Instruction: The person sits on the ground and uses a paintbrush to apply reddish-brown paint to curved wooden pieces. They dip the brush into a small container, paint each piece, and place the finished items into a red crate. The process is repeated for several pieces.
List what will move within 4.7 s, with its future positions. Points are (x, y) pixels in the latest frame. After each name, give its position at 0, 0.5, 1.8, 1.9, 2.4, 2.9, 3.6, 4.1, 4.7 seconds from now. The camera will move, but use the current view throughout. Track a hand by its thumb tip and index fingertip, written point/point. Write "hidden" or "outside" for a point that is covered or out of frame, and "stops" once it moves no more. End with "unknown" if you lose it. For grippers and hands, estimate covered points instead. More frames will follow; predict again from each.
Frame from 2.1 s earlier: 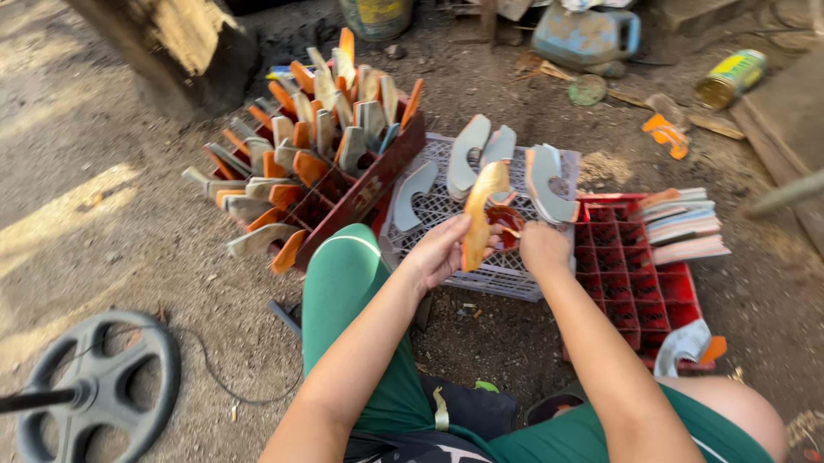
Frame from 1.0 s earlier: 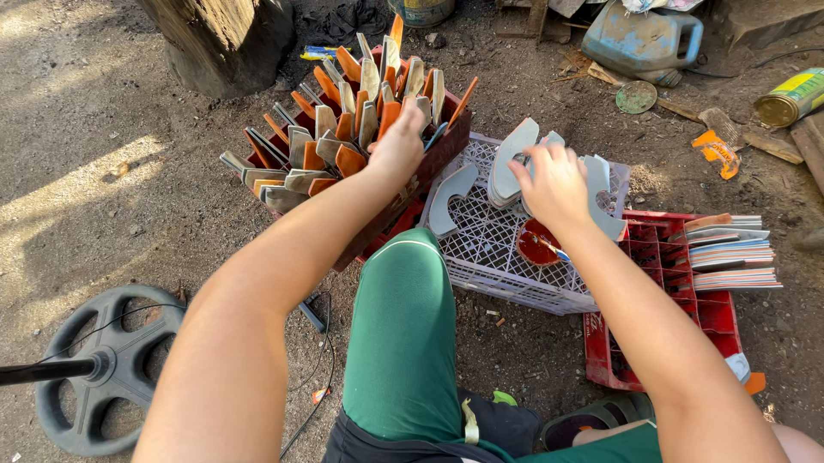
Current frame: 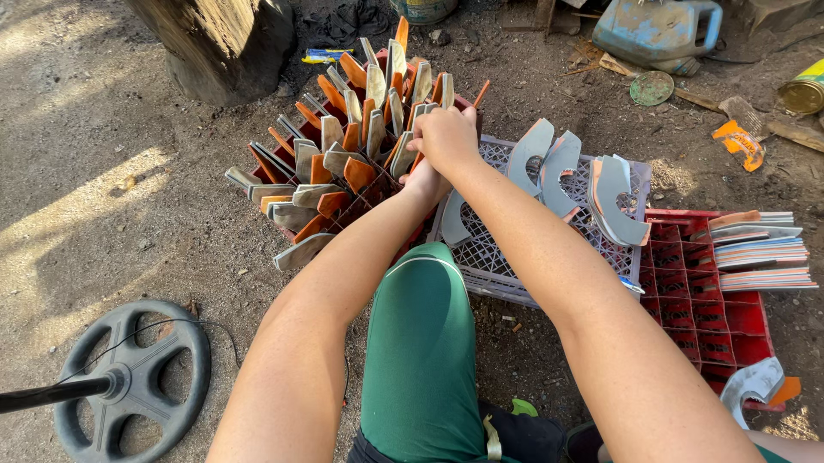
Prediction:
gray curved piece: (452, 219) (452, 219) hidden hidden (497, 233) (804, 324) (661, 350) (623, 268) (524, 252)
left hand: (425, 180)/(424, 171) (427, 202)/(424, 189) (502, 176)/(495, 158) (496, 174)/(488, 157) (484, 179)/(483, 164) (544, 212)/(543, 195) (560, 242)/(556, 225) (589, 280)/(595, 283) (527, 265)/(530, 274)
right hand: (415, 147)/(421, 143) (414, 143)/(428, 138) (452, 222)/(474, 212) (450, 228)/(473, 217) (514, 258)/(501, 254) (782, 354)/(762, 347) (647, 349)/(635, 356) (635, 313)/(636, 317) (548, 290)/(537, 290)

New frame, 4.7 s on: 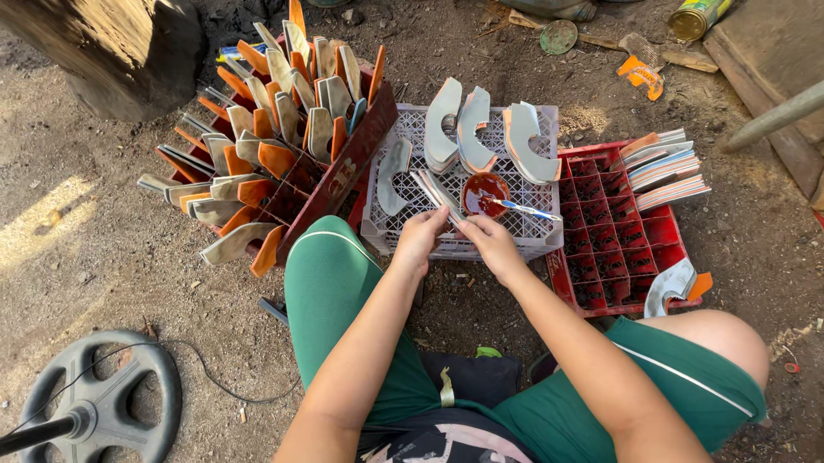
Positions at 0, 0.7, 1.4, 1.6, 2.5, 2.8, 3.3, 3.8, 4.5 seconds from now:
gray curved piece: (440, 197) (379, 180) (454, 183) (470, 163) (560, 202) (529, 181) (477, 167) stops
pinkish curved piece: (430, 195) (421, 194) (410, 192) stops
left hand: (443, 207)/(450, 216) (383, 191)/(390, 192) (452, 189)/(438, 172) (470, 174)/(455, 147) (531, 246)/(532, 209) (501, 233)/(502, 199) (462, 215)/(457, 188) (465, 212)/(458, 183) (459, 215)/(452, 189)
right hand: (464, 225)/(457, 229) (412, 225)/(424, 216) (485, 267)/(481, 199) (508, 215)/(524, 169) (588, 158)/(565, 170) (575, 148)/(549, 153) (510, 213)/(517, 203) (508, 211)/(522, 202) (525, 201)/(532, 199)

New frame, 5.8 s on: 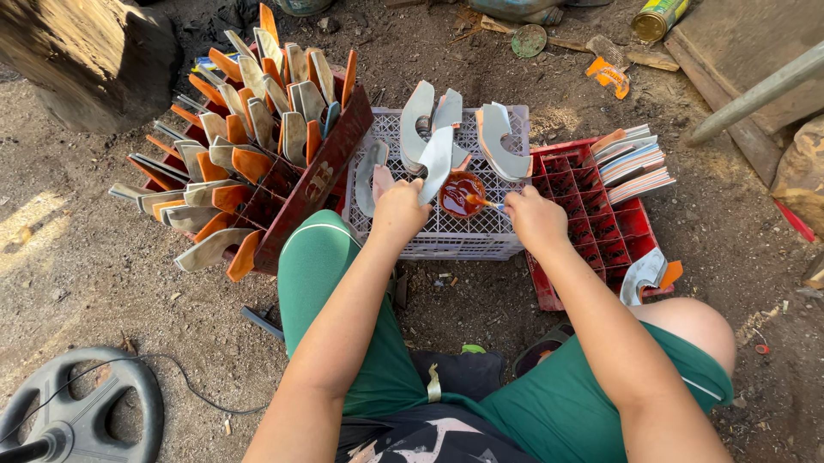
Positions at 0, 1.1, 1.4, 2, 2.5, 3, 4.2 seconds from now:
blue and white toothbrush: (497, 206) (515, 216) (518, 170) (503, 183) (507, 219) (508, 190) (497, 188)
gray curved piece: (436, 161) (438, 166) (431, 163) (434, 160) (447, 171) (448, 168) (471, 186)
left hand: (427, 209)/(419, 183) (425, 213)/(422, 182) (422, 210)/(417, 177) (417, 210)/(418, 178) (426, 217)/(431, 184) (423, 216)/(427, 189) (439, 213)/(446, 190)
right hand: (505, 209)/(509, 207) (525, 218)/(529, 214) (537, 184)/(541, 179) (514, 198)/(520, 191) (515, 226)/(521, 223) (511, 201)/(518, 189) (501, 205)/(498, 193)

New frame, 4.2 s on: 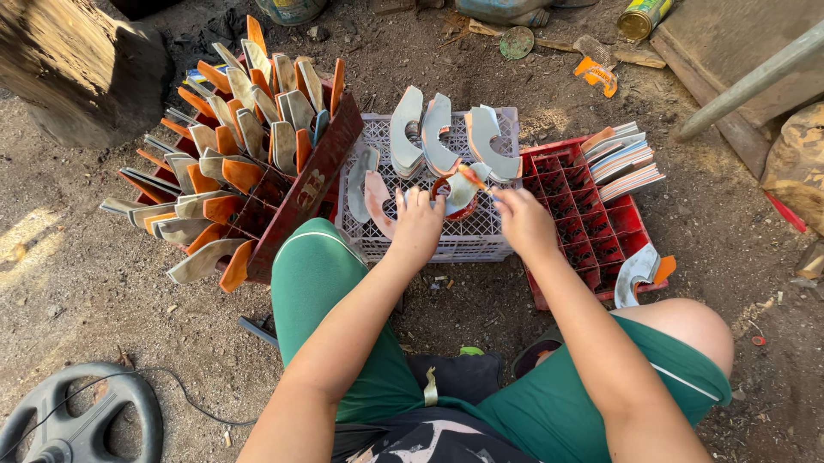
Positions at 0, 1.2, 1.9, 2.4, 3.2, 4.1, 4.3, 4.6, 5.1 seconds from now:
blue and white toothbrush: (487, 189) (529, 184) (479, 202) (516, 177) (488, 181) (483, 187) (509, 181) (500, 178) (513, 177)
gray curved piece: (462, 188) (441, 169) (451, 176) (454, 179) (444, 186) (429, 176) (437, 177) (449, 192) (446, 185)
left hand: (431, 216)/(437, 193) (415, 217)/(418, 183) (418, 220)/(424, 200) (417, 223)/(426, 194) (426, 196)/(452, 193) (409, 188)/(437, 183) (413, 188)/(441, 184) (426, 198)/(455, 197) (422, 194)/(450, 191)
right hand: (492, 206)/(489, 194) (536, 190)/(525, 181) (491, 217)/(486, 209) (521, 193)/(518, 180) (493, 196)/(490, 183) (495, 202)/(495, 185) (508, 195)/(509, 178) (506, 198)/(503, 184) (512, 190)/(514, 174)

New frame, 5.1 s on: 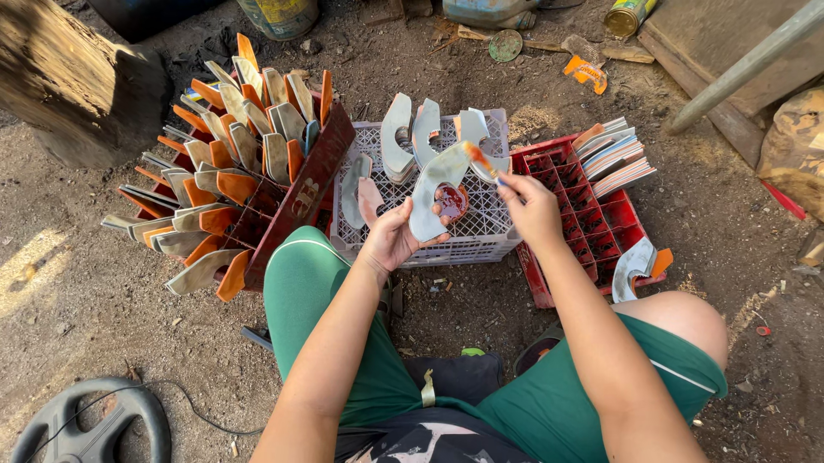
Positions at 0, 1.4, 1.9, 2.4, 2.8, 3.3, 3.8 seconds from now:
blue and white toothbrush: (497, 177) (491, 179) (489, 181) (487, 181) (513, 174) (492, 197) (550, 157)
gray curved piece: (430, 188) (421, 182) (427, 182) (432, 191) (434, 182) (427, 170) (465, 167)
left hand: (407, 198)/(435, 194) (399, 194)/(427, 190) (404, 195)/(433, 191) (410, 201)/(437, 198) (409, 203)/(437, 199) (432, 212)/(447, 184) (433, 203)/(420, 156)
right hand: (497, 190)/(498, 174) (497, 194)/(497, 181) (493, 194)/(495, 177) (488, 198)/(485, 188) (510, 186)/(513, 171) (462, 210)/(465, 212) (514, 188)/(518, 183)

